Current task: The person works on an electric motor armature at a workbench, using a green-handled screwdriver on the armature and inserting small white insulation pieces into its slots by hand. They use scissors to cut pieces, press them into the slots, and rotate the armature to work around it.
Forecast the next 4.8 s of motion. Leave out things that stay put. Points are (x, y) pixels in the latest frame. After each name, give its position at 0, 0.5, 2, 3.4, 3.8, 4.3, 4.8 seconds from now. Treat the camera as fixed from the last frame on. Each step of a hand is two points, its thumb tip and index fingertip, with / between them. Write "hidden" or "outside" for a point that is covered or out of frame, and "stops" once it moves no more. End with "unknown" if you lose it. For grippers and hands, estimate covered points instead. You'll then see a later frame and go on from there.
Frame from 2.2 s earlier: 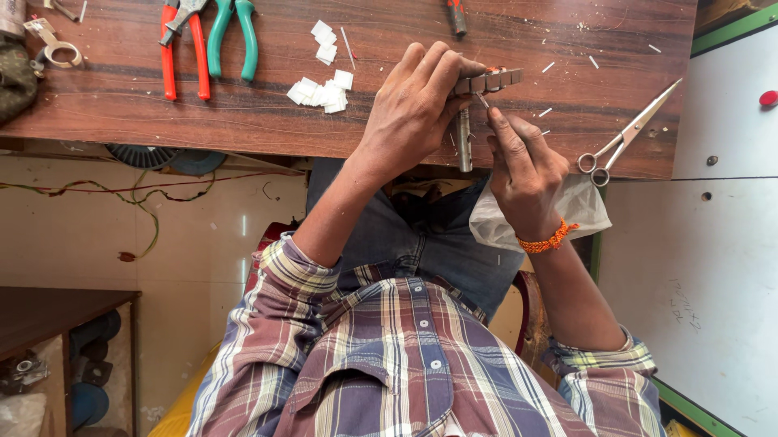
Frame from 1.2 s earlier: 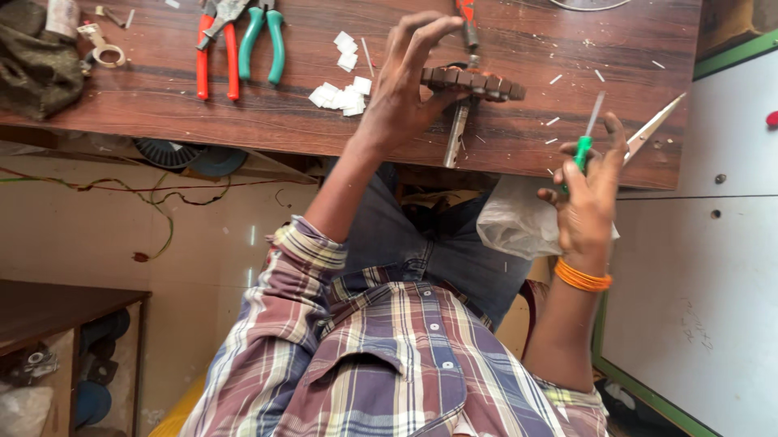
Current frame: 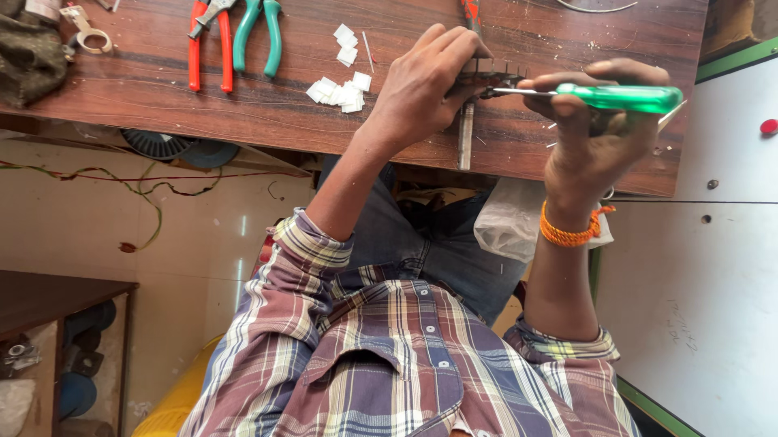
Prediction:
green-handled screwdriver: (590, 96) (571, 55) (583, 82) (564, 76) stops
steel scissors: (669, 117) (669, 117) (669, 117) (669, 117) (669, 117) (669, 117) (617, 159)
left hand: (478, 87)/(479, 57) (486, 82)/(479, 47) (477, 83)/(482, 51) (460, 90)/(485, 61) (468, 106)/(478, 64) (471, 101)/(476, 61) (329, 95)/(321, 60)
right hand: (566, 91)/(608, 68) (532, 58)/(564, 40) (551, 77)/(570, 58) (563, 84)/(585, 81) (500, 101)/(506, 54) (471, 99)/(488, 53) (594, 185)/(603, 174)

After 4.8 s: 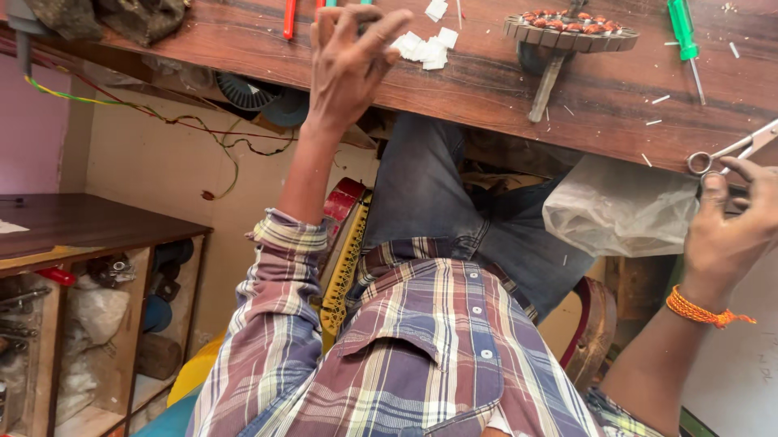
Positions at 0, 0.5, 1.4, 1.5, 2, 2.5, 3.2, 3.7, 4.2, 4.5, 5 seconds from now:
steel scissors: (751, 143) (728, 165) (744, 235) (746, 243) (508, 203) (481, 201) (495, 203) (500, 205) (492, 207) (496, 208) outside
small white insulation piece: hidden (367, 81) (343, 32) (354, 54) (468, 152) (473, 165) (477, 156) (482, 165) (488, 172) (490, 170) (482, 165)
left hand: (414, 47)/(411, 9) (377, 99)/(367, 67) (344, 35)/(340, 17) (355, 62)/(355, 46) (461, 147)/(466, 138) (469, 156)/(469, 151) (465, 157)/(468, 152) (473, 161)/(480, 154) (486, 165)/(488, 168) (487, 161)/(487, 165) (478, 169)/(475, 169)
right hand: (707, 178)/(722, 166) (715, 186)/(710, 180) outside (731, 233)/(744, 232) (481, 264)/(479, 229) (476, 278)/(466, 247) (484, 277)/(473, 244) (482, 285)/(472, 237) (479, 288)/(469, 244) (488, 280)/(479, 253) outside

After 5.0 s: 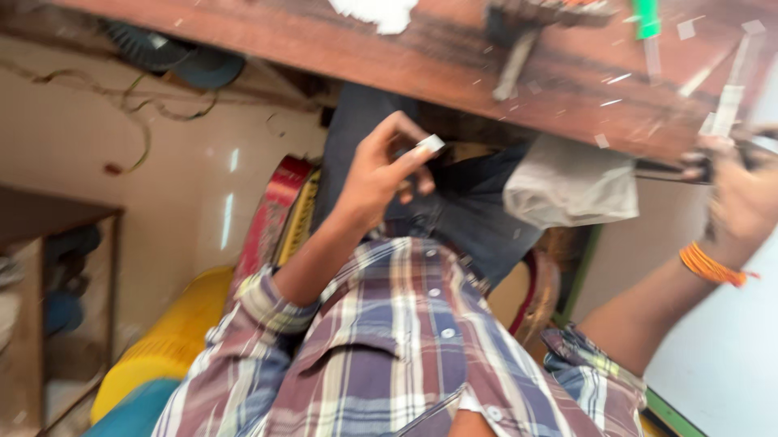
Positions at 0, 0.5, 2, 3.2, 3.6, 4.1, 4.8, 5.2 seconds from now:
steel scissors: (727, 115) (725, 91) stops
small white insulation piece: (430, 144) (466, 179) (461, 150) (450, 164) (447, 163) (442, 177) (435, 195) (562, 172)
left hand: (426, 150)/(423, 148) (457, 178)/(455, 177) (457, 154)/(459, 144) (445, 162)/(446, 164) (444, 165)/(444, 160) (439, 178)/(434, 171) (436, 197)/(428, 192) (505, 83)/(555, 21)
right hand: (697, 145)/(716, 141) (481, 183)/(487, 164) (473, 137)/(470, 133) (451, 168)/(459, 165) (451, 155)/(449, 147) (439, 179)/(441, 174) (445, 193)/(440, 195) (561, 185)/(561, 170)

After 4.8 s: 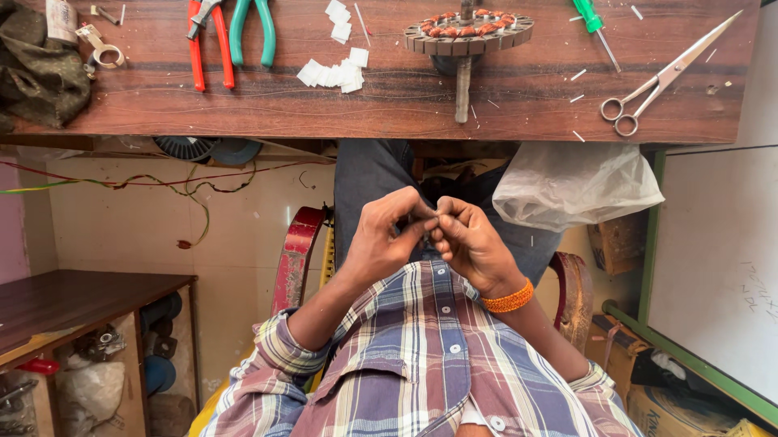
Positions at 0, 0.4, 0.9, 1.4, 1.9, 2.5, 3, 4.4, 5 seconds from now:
motor armature with copper windings and shaft: (468, 34) (468, 34) (489, 28) (480, 26) (480, 18) (477, 23) (476, 25) (495, 12) (497, 16)
small white insulation piece: (435, 218) (550, 173) (601, 137) (515, 17) (518, 17) (518, 16) (511, 16) (518, 26) (505, 60)
left hand: (434, 220)/(425, 217) (466, 107)/(480, 51) (491, 24)/outside (491, 34)/outside (497, 28)/outside (499, 27)/outside (496, 20)/outside (498, 45)/(494, 33) (501, 43)/(499, 24)
right hand: (446, 215)/(444, 217) (551, 186)/(550, 172) (601, 133)/(619, 135) (526, 25)/(526, 18) (532, 19)/(528, 17) (532, 18)/(532, 3) (518, 15)/(521, 6) (532, 32)/(529, 27) (532, 38)/(516, 27)

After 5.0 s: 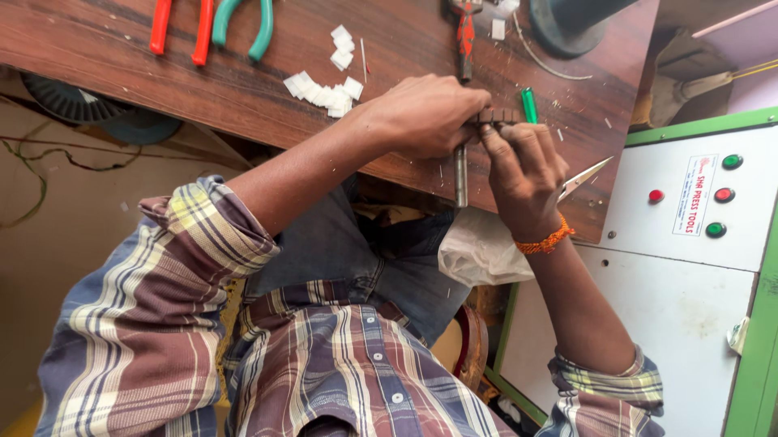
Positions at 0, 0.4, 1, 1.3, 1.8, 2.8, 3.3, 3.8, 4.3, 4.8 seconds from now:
motor armature with copper windings and shaft: (489, 119) (464, 156) (450, 159) (449, 158) (452, 156) (456, 160) (460, 158) (465, 147) (468, 132) (465, 151)
green-handled screwdriver: (530, 108) (530, 108) (530, 108) (530, 108) (530, 108) (530, 108) (530, 108) (530, 108) (528, 128) (516, 130)
small white insulation piece: (473, 150) (464, 164) hidden hidden hidden hidden hidden hidden hidden hidden
left hand: (466, 132)/(466, 117) (445, 173)/(474, 136) (441, 190)/(450, 147) (441, 183)/(446, 152) (443, 186)/(447, 158) (451, 185)/(458, 155) (454, 179)/(457, 157) (462, 160)/(486, 123) (462, 141)/(479, 110) (453, 170)/(476, 145)
right hand: (494, 139)/(487, 128) (466, 165)/(498, 147) (458, 185)/(473, 153) (456, 183)/(467, 160) (461, 181)/(482, 147) (483, 167)/(479, 153) (480, 170)/(493, 159) (527, 164)/(521, 156) (528, 132)/(529, 117) (504, 111)/(532, 108)

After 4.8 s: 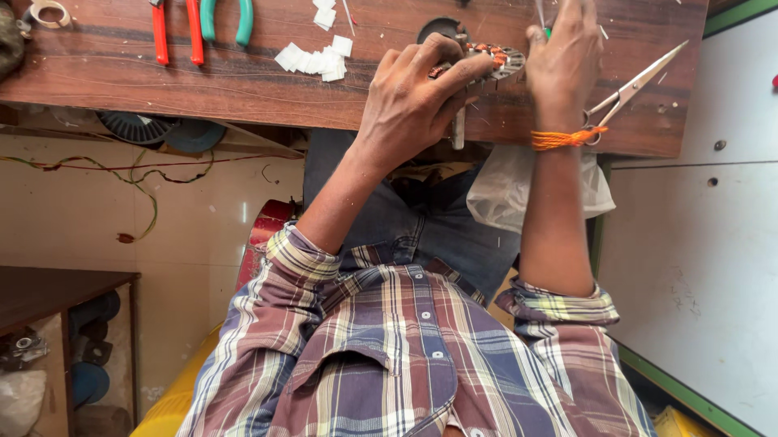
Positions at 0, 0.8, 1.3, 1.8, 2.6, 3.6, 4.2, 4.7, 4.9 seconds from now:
green-handled screwdriver: (545, 27) (496, 133) (466, 138) (466, 130) (460, 133) (465, 129) (455, 127) (459, 119) (467, 118)
right hand: (526, 8)/outside (487, 142)/(499, 113) (477, 132)/(472, 100) (471, 127)/(472, 96) (469, 125)/(470, 93) (467, 129)/(465, 101) (460, 129)/(458, 99) (457, 128)/(465, 107) (464, 128)/(475, 107)

